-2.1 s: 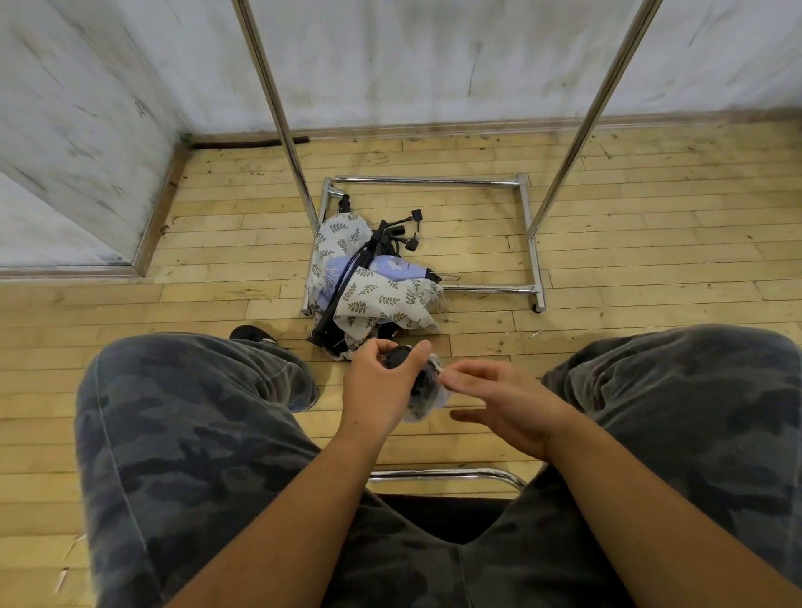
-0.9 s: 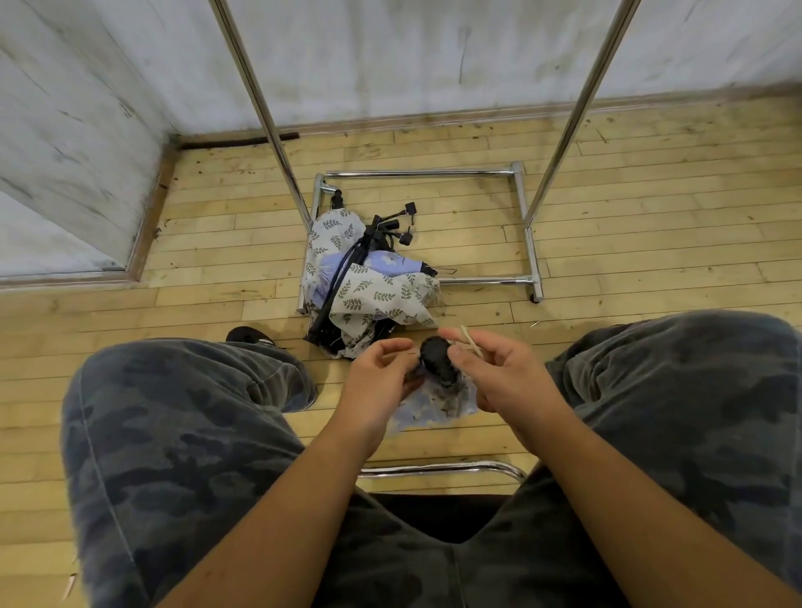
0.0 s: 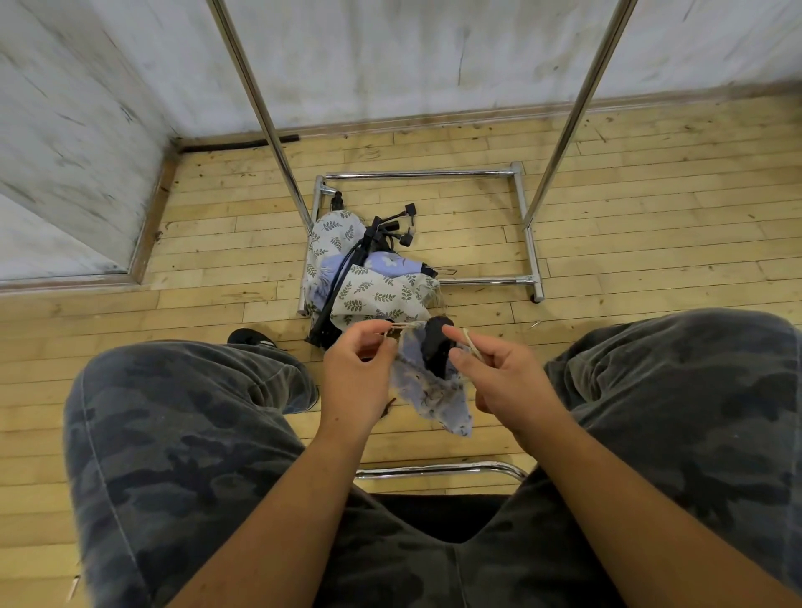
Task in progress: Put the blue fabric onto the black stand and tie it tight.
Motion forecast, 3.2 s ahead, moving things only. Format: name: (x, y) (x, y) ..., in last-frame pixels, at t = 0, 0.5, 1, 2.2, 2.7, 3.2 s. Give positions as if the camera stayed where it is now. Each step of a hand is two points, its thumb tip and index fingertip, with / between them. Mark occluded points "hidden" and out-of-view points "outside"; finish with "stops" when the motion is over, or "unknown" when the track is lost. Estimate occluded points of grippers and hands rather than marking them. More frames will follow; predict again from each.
blue floral drawstring bag: (431, 387) (447, 396) (448, 389) (471, 378) (447, 388) (456, 380)
black pump-like stand: (436, 345) (420, 370) (430, 366) (440, 391) (432, 401) (439, 387)
left hand: (392, 335)/(393, 322) (398, 368)/(398, 364) (415, 363)/(419, 374) (442, 351)/(450, 373) (445, 343)/(453, 348) (440, 350)/(447, 370)
right hand: (457, 356)/(448, 329) (465, 355)/(452, 330) (458, 356)/(446, 324) (452, 365)/(435, 309) (454, 357)/(430, 334) (457, 355)/(457, 343)

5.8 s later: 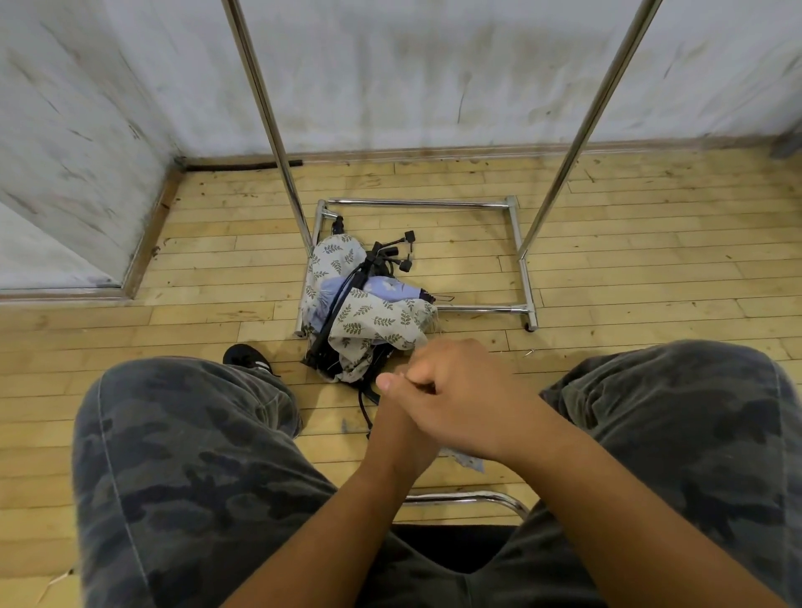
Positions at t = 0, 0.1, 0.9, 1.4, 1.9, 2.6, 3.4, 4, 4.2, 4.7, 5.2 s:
blue floral drawstring bag: (464, 459) (444, 461) (476, 440) (456, 448) (384, 397) (435, 446) (440, 440) (450, 424) (453, 407) (439, 353) (412, 166)
black pump-like stand: hidden hidden hidden hidden hidden hidden hidden (446, 392) (440, 370) (434, 285) (377, 59)
right hand: (379, 374)/(439, 407) (392, 369)/(443, 400) (410, 349)/(457, 382) (389, 382)/(445, 405) (424, 371)/(445, 391) (399, 388)/(413, 389) (406, 375)/(442, 393) (413, 327)/(427, 371) (413, 300)/(420, 355) (403, 193)/(392, 232) (406, 98)/(423, 12)

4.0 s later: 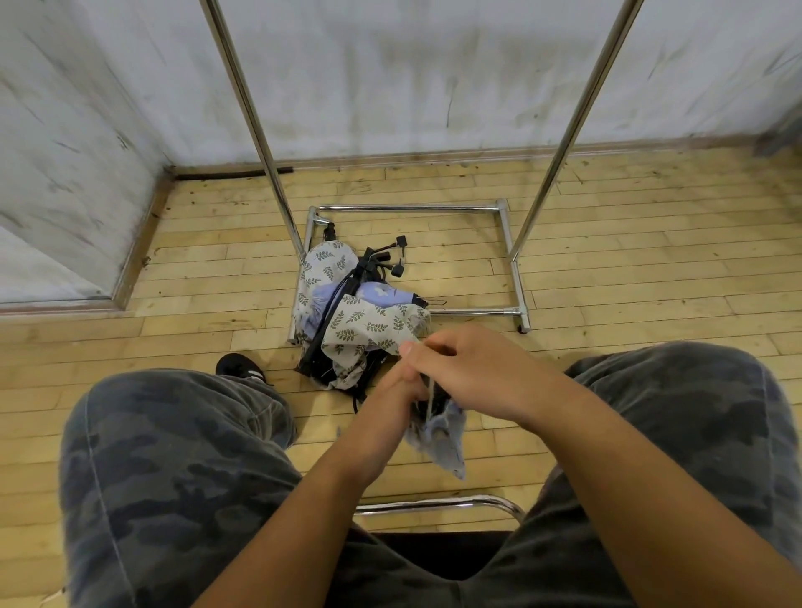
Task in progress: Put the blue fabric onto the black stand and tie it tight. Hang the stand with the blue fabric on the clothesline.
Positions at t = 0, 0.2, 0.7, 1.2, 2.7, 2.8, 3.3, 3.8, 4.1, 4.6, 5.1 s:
blue floral drawstring bag: (439, 434) (439, 417) (419, 367) (382, 187) outside outside outside outside outside outside outside
black pump-like stand: (434, 401) (427, 380) (418, 296) (353, 75) outside outside outside outside outside outside hidden
left hand: (425, 390)/(444, 376) (427, 379)/(432, 379) (415, 240)/(444, 236) outside/(361, 28) outside outside outside outside outside (269, 67)/(275, 77) (330, 236)/(333, 236)
right hand: (399, 337)/(415, 380) (398, 310)/(408, 364) (383, 206)/(374, 245) (382, 113)/(398, 28) outside outside outside outside outside (337, 141)/(332, 132) (401, 279)/(401, 275)

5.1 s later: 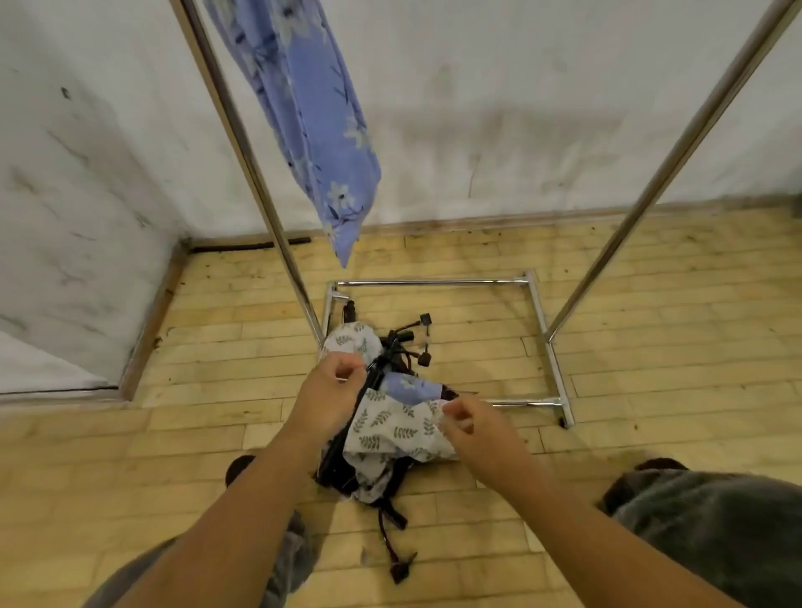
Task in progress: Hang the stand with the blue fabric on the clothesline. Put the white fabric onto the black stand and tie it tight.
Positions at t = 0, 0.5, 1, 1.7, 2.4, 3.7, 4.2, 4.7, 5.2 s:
white leaf-print drawstring bag: (399, 429) (399, 429) (399, 429) (402, 425) (405, 419) outside outside outside outside
left hand: (361, 368)/(364, 365) (408, 417)/(408, 413) (432, 435)/(435, 416) (417, 424)/(412, 426) (425, 425)/(418, 425) outside outside/(482, 602) (425, 605)/(443, 545) outside/(441, 528)
right hand: (444, 419)/(442, 411) (481, 453)/(477, 448) (521, 470)/(518, 467) (478, 443)/(479, 439) (477, 437)/(480, 443) (546, 577)/(514, 567) outside (557, 588)/(547, 573) (552, 590)/(551, 580)

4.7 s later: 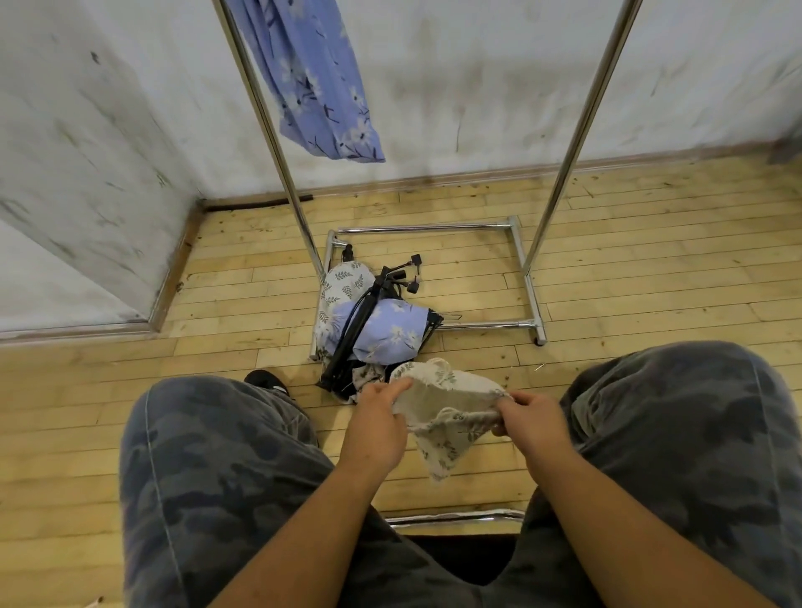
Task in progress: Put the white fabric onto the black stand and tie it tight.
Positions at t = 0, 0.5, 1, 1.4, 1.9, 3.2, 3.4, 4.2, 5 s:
white leaf-print drawstring bag: (446, 411) (441, 405) (429, 408) (444, 400) (429, 389) (428, 357) (430, 359) (434, 362) (449, 398)
black pump-like stand with T-handle: (355, 328) (355, 328) (355, 328) (355, 328) (355, 328) (357, 329) (356, 330) (361, 315) (385, 348)
left hand: (395, 410)/(411, 373) (402, 411)/(406, 353) (406, 411)/(410, 356) (410, 406)/(413, 354) (387, 376)/(393, 339) (350, 376)/(347, 377) (348, 377)/(344, 374) (364, 318)/(358, 312) (361, 353)/(373, 344)
right hand: (497, 398)/(491, 393) (492, 398)/(494, 396) (464, 411)/(443, 384) (475, 397)/(485, 373) (471, 392)/(468, 359) (449, 407)/(459, 362) (450, 408)/(460, 364) (452, 393)/(460, 361) (446, 399)/(461, 365)

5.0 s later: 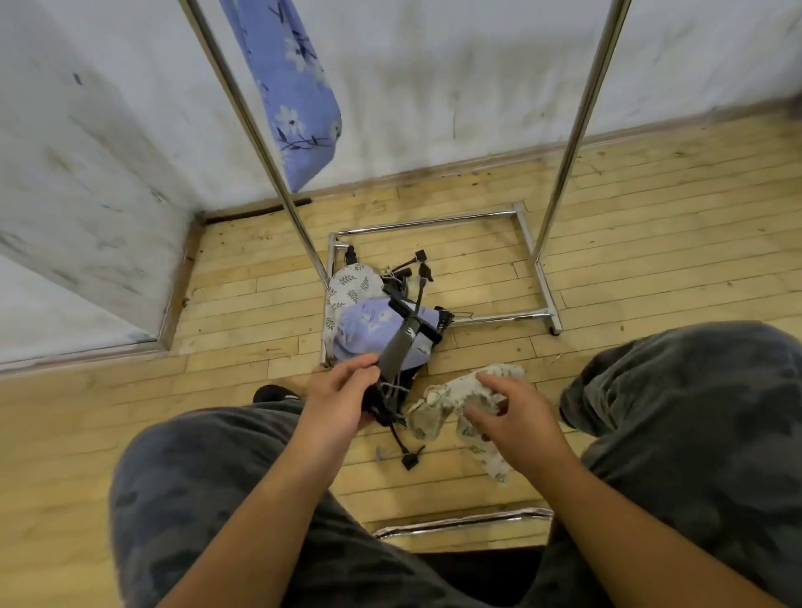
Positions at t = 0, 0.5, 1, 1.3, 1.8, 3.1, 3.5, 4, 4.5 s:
white leaf-print drawstring bag: (466, 409) (485, 483) (450, 430) (443, 435) (419, 412) (391, 435) (386, 446) (371, 417) (431, 411)
black pump-like stand with T-handle: (395, 357) (465, 415) (508, 359) (521, 350) (558, 343) (535, 340) (535, 338) (540, 339) (530, 358)
left hand: (369, 367)/(382, 357) (433, 397)/(456, 401) (426, 434)/(415, 430) (389, 413)/(394, 422) (398, 429)/(399, 387) (385, 446)/(358, 402) (377, 450)/(345, 408) (372, 436)/(339, 388) (413, 418)/(393, 354)
right hand: (463, 408)/(476, 370) (468, 436)/(454, 384) (477, 377)/(476, 372) (488, 365)/(484, 353) (548, 329)/(530, 337) (564, 318)/(522, 325) (573, 315)/(533, 323) (577, 315)/(537, 327) (550, 328)/(526, 349)

